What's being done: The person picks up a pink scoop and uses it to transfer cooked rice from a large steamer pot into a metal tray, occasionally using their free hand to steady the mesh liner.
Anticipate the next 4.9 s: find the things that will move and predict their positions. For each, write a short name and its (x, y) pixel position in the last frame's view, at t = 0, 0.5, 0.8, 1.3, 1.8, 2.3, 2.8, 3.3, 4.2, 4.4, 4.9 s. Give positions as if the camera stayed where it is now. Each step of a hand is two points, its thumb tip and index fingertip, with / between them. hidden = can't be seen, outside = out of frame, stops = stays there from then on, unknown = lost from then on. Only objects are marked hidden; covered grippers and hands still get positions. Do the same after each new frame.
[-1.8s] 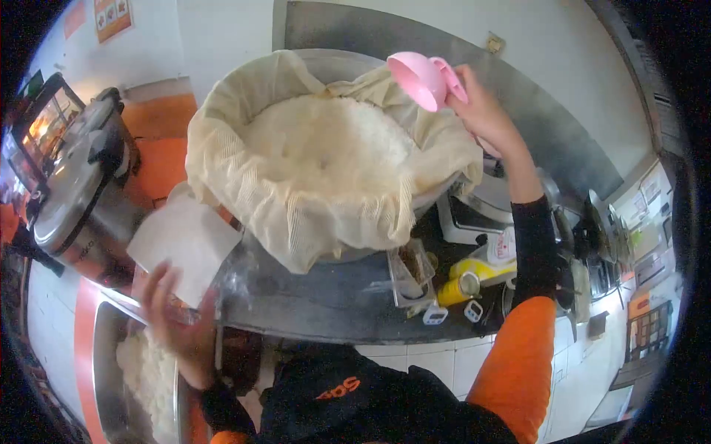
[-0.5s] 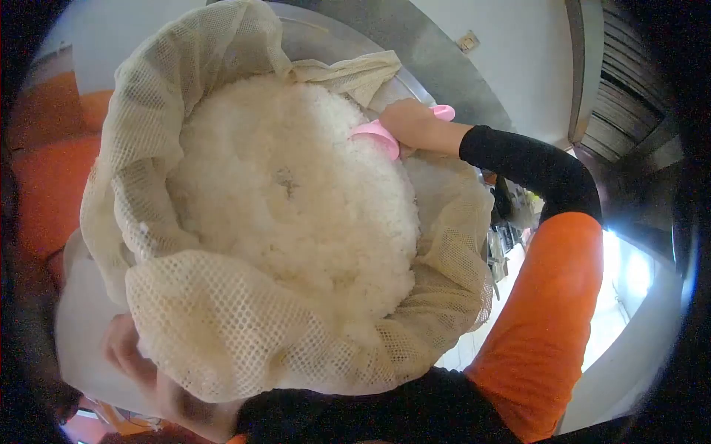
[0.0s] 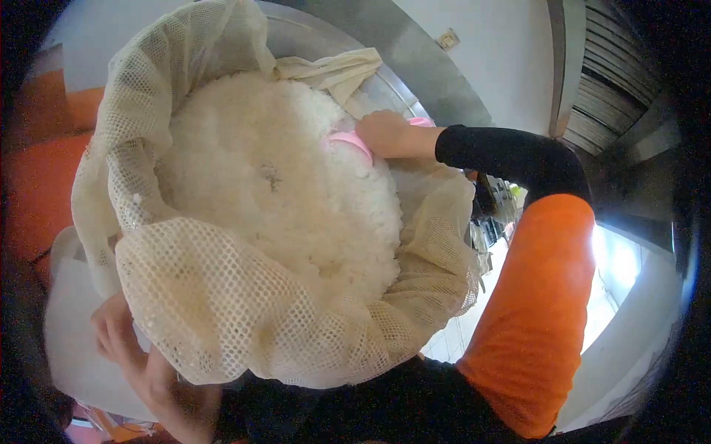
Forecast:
pink plastic scoop: (355, 144) (347, 155) (345, 162) (379, 168) outside hidden hidden outside (323, 121) (314, 136) (292, 179)
left hand: (210, 329)/(138, 288) (198, 335)/(151, 296) (199, 341)/(171, 307) outside outside unknown
right hand: (374, 146)/(373, 139) (363, 161)/(361, 151) (365, 164)/(363, 158) (373, 202)/(364, 193) outside unknown

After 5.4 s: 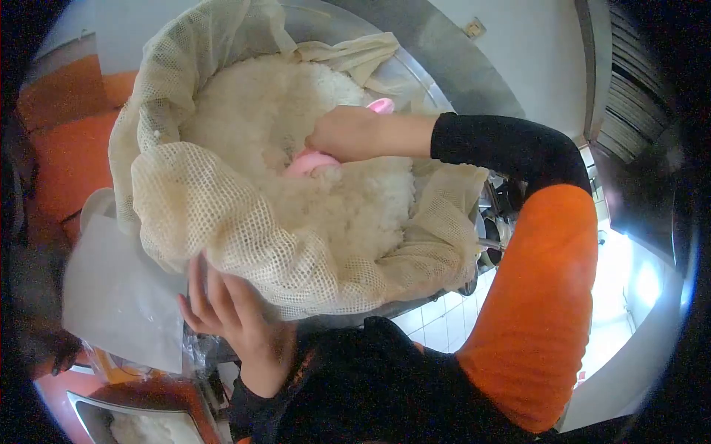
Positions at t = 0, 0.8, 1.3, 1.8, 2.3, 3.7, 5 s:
pink plastic scoop: (315, 163) (353, 158) (394, 74) hidden hidden outside (309, 116)
left hand: (273, 279)/(222, 263) (307, 327)/(225, 344) outside outside outside unknown
right hand: (326, 161)/(320, 153) (379, 189)/(358, 181) (368, 95)/(385, 107) outside unknown

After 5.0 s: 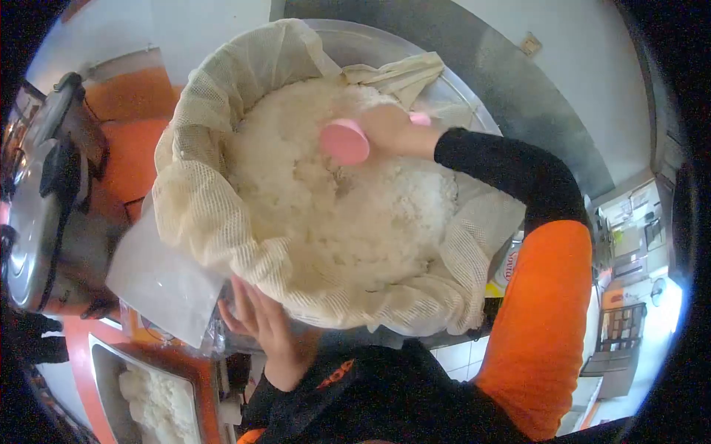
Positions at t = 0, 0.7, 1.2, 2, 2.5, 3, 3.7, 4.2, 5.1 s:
pink plastic scoop: (349, 140) (337, 191) (350, 206) (380, 177) (150, 193) (119, 406) (132, 439) (500, 9) (322, 102)
left hand: (310, 300)/(261, 280) (288, 296)/(272, 290) (317, 298)/(257, 273) (331, 354)/(233, 339) outside outside outside outside (309, 300)/(236, 254)
right hand: (365, 137)/(368, 133) (343, 194)/(348, 186) (364, 220)/(370, 208) (382, 214)/(383, 203) (204, 261)/(214, 232) (129, 409)/(119, 399) (136, 436)/(117, 429) (561, 19)/outside (332, 94)/(336, 88)

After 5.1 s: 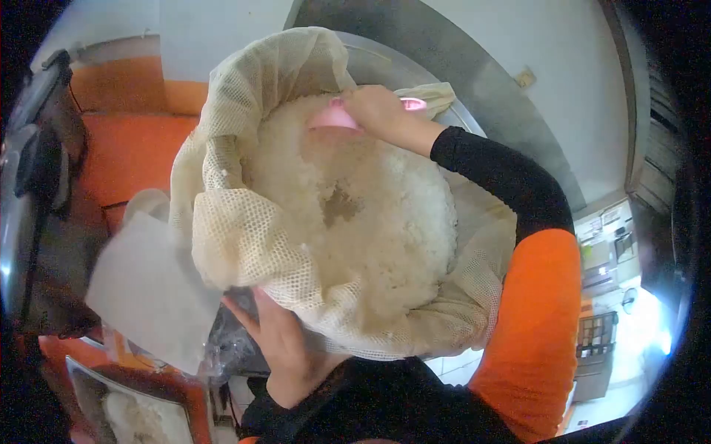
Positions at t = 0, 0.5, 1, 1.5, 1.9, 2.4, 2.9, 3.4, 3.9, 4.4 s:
pink plastic scoop: (338, 117) (328, 156) (350, 213) (369, 232) (405, 209) (488, 186) outside outside hidden (447, 113)
left hand: (344, 323)/(270, 280) (327, 315)/(282, 292) (336, 318)/(272, 277) (350, 335)/(260, 283) (284, 388)/(216, 398) outside outside outside outside (175, 132)/(130, 97)
right hand: (349, 110)/(353, 104) (326, 162)/(323, 155) (357, 225)/(351, 213) (373, 250)/(359, 239) (403, 233)/(394, 229) (450, 207)/(446, 218) outside (164, 443)/(139, 438) unknown

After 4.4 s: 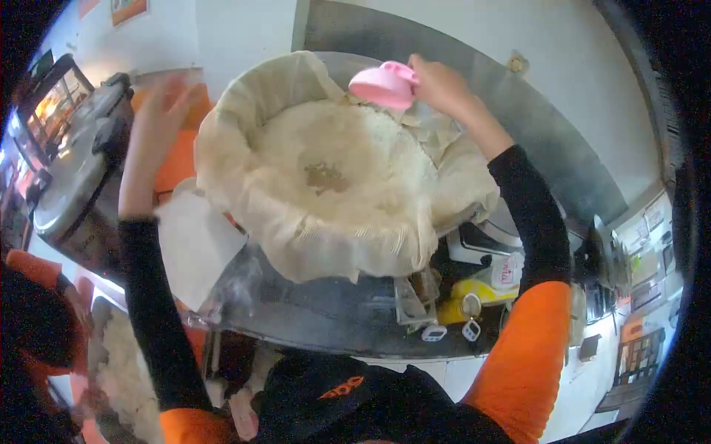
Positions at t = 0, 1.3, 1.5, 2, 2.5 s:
pink plastic scoop: (386, 87) (330, 65) (343, 55) (297, 97) (295, 106)
cream mesh liner cloth: (339, 172) (333, 169) (328, 169) (311, 168) (311, 168)
left hand: (197, 93)/(182, 87) (213, 52)/(212, 60) (220, 60)/(214, 65) (201, 86)/(188, 79) (268, 209)/(203, 147)
right hand: (412, 83)/(414, 68) (355, 62)/(361, 61) (359, 59)/(362, 50) (310, 88)/(310, 82) (305, 96)/(306, 94)

